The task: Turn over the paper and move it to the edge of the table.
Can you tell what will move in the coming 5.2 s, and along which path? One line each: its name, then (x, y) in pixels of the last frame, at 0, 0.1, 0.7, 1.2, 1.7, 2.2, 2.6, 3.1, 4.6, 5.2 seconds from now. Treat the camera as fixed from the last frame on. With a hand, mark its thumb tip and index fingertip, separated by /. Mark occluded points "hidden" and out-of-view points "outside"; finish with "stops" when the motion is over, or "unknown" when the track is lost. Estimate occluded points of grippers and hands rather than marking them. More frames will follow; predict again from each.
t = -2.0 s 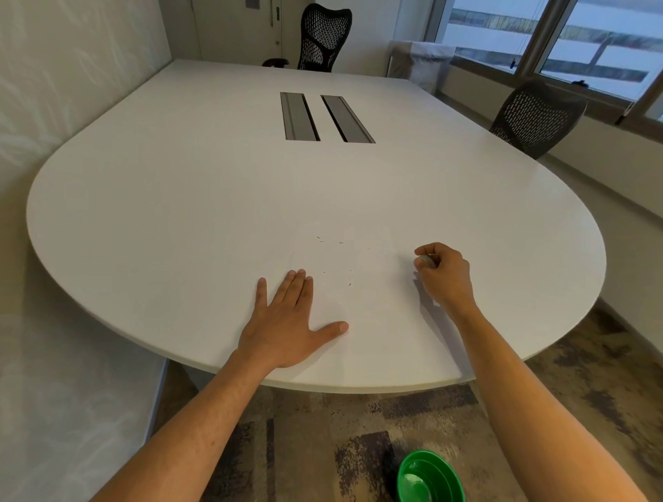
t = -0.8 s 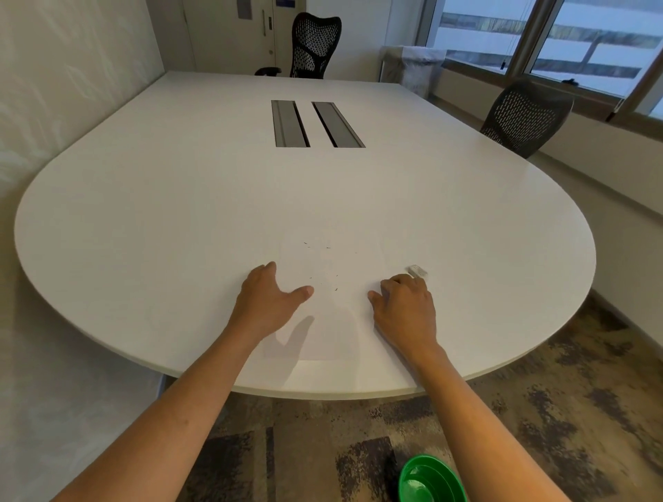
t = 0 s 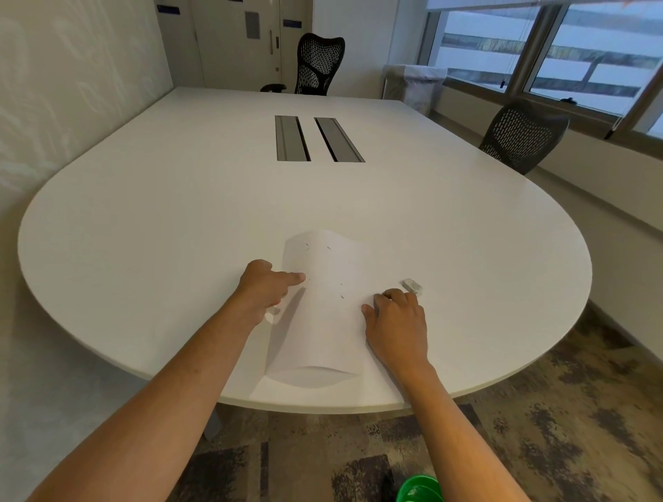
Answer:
white sheet of paper: (323, 303) (324, 301) (327, 304) (323, 301) (321, 272) (333, 250) (328, 235) (334, 225) (366, 205) (358, 230)
left hand: (303, 275)/(266, 267) (306, 272)/(268, 264) (314, 294)/(270, 259) (296, 285)/(274, 265) (277, 255)/(272, 250) (285, 230)/(265, 209) (373, 266)/(365, 235) (389, 253)/(382, 214) (292, 258)/(292, 247) (293, 264)/(295, 255)
right hand: (371, 305)/(379, 317) (371, 305)/(378, 316) (370, 305)/(378, 316) (369, 305)/(378, 318) (370, 269)/(368, 272) (379, 232)/(366, 245) (382, 229)/(367, 238) (391, 223)/(377, 236) (399, 232)/(406, 223) (392, 251)/(402, 238)

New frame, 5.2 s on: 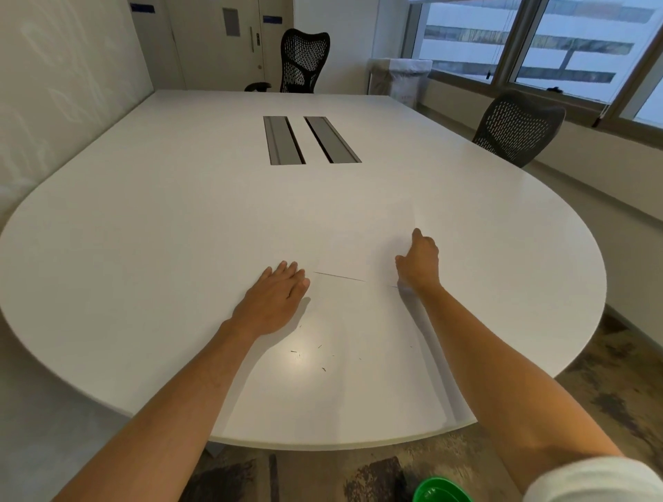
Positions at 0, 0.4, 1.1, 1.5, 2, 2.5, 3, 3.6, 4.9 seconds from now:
left hand: (302, 281)/(301, 269) (303, 283)/(303, 273) (309, 324)/(316, 297) (327, 362)/(328, 319) (312, 350)/(301, 308) (305, 291)/(293, 275) (340, 348)/(345, 315) (294, 371)/(271, 322) (285, 343)/(261, 305)
right hand: (403, 259)/(412, 244) (387, 267)/(397, 250) (374, 317)/(374, 293) (351, 354)/(358, 320) (368, 345)/(383, 313) (389, 335)/(397, 316) (383, 341)/(392, 313) (394, 357)/(410, 329) (407, 356)/(419, 325)

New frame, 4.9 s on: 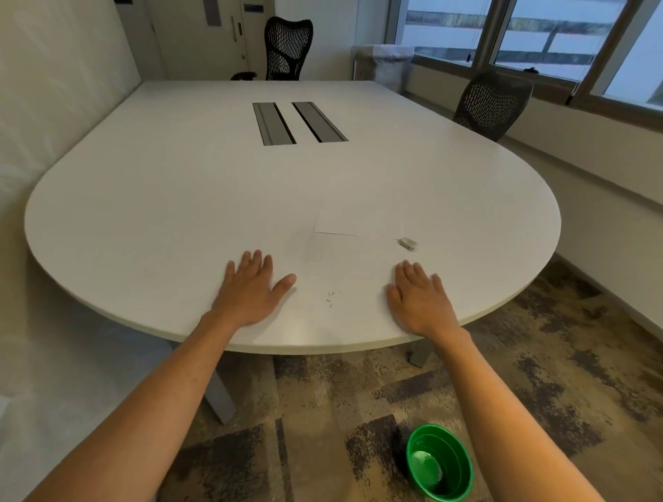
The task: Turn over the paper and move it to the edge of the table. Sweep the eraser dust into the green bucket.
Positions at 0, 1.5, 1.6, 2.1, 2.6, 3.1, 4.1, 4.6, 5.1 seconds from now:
green plastic bucket: (439, 463) (439, 463) (439, 463) (439, 463) (439, 463) (444, 463) (453, 455) (440, 389) (368, 376)
left hand: (289, 277)/(267, 254) (315, 309)/(290, 280) (330, 324)/(298, 290) (383, 325)/(368, 284) (458, 437)/(461, 433) (424, 466)/(413, 448) (419, 449)/(419, 439) (420, 439)/(400, 390) (319, 302)/(310, 285)
right hand: (390, 284)/(400, 263) (385, 298)/(390, 278) (371, 312)/(379, 285) (426, 314)/(431, 285) (507, 462)/(501, 450) (468, 501)/(468, 496) outside (450, 461)/(459, 440) (379, 410)/(399, 402)

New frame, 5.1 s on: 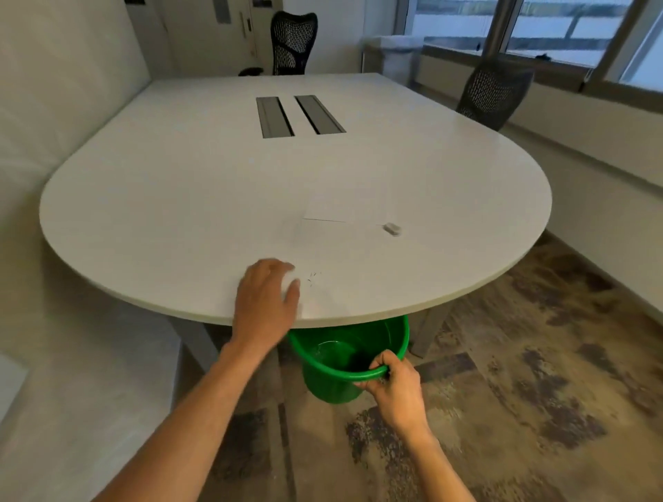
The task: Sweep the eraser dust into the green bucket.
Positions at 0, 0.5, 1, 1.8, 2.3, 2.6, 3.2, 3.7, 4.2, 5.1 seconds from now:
green plastic bucket: (347, 352) (355, 353) (348, 350) (368, 349) (352, 350) (344, 351) (359, 349) (338, 352) (337, 356) (359, 356)
left hand: (297, 280)/(291, 265) (364, 316)/(349, 276) (338, 290)/(315, 257) (373, 349)/(365, 294) (312, 284)/(289, 256) (344, 274)/(323, 243) (337, 298)/(346, 286) (327, 293)/(308, 263) (311, 290)/(285, 265) (410, 341)/(415, 305)

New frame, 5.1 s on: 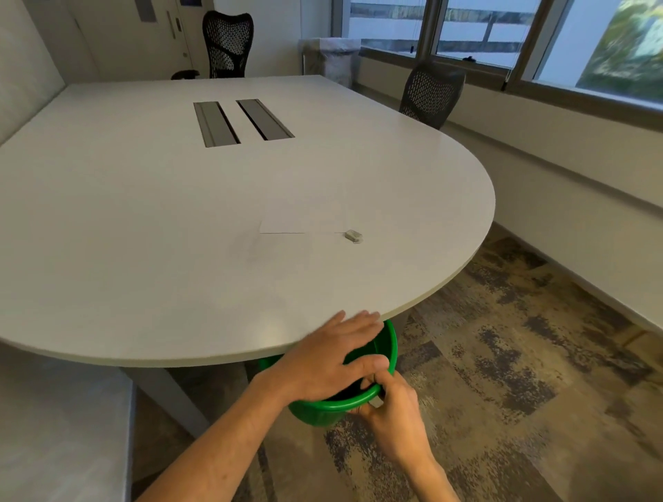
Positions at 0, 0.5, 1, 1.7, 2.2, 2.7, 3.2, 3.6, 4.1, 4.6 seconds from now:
small white eraser: (352, 236) (352, 236) (352, 236) (355, 235) (356, 235) (359, 235) (371, 241) stops
green plastic bucket: (334, 375) (366, 364) (374, 357) (374, 344) (375, 345) (373, 347) (378, 348) (380, 347) (385, 343) (386, 348)
left hand: (386, 357)/(385, 316) (409, 338)/(398, 295) (410, 349)/(409, 309) (364, 238)/(344, 240) (361, 239)/(353, 246) (360, 239)/(354, 236) (367, 242)/(369, 238) (384, 243)/(382, 240) (382, 250)/(382, 252) (389, 268)/(397, 266)
right hand: (346, 404)/(362, 393) (370, 393)/(390, 385) (374, 380)/(392, 371) (374, 372)/(394, 363) (377, 376)/(394, 365) (376, 379)/(396, 369) (383, 382)/(401, 370) (383, 380)/(402, 368) (388, 379)/(408, 369) (390, 387)/(411, 377)

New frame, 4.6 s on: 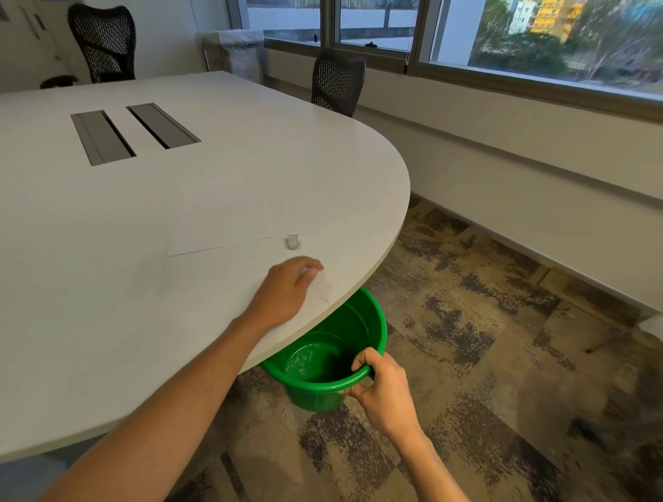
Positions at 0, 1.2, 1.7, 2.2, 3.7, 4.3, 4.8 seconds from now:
green plastic bucket: (325, 350) (329, 343) (324, 347) (322, 350) (353, 352) (385, 379) (401, 410)
left hand: (313, 269)/(322, 264) (294, 247)/(286, 231) (296, 292)/(292, 261) (295, 290)/(279, 263) (345, 359)/(353, 342) (332, 370)/(341, 332) (358, 399)/(362, 361)
right hand: (336, 389)/(354, 373) (337, 378)/(353, 363) (334, 384)/(349, 370) (333, 387)/(349, 372) (364, 403)/(382, 389) (420, 454)/(423, 407) (448, 437)/(455, 427)

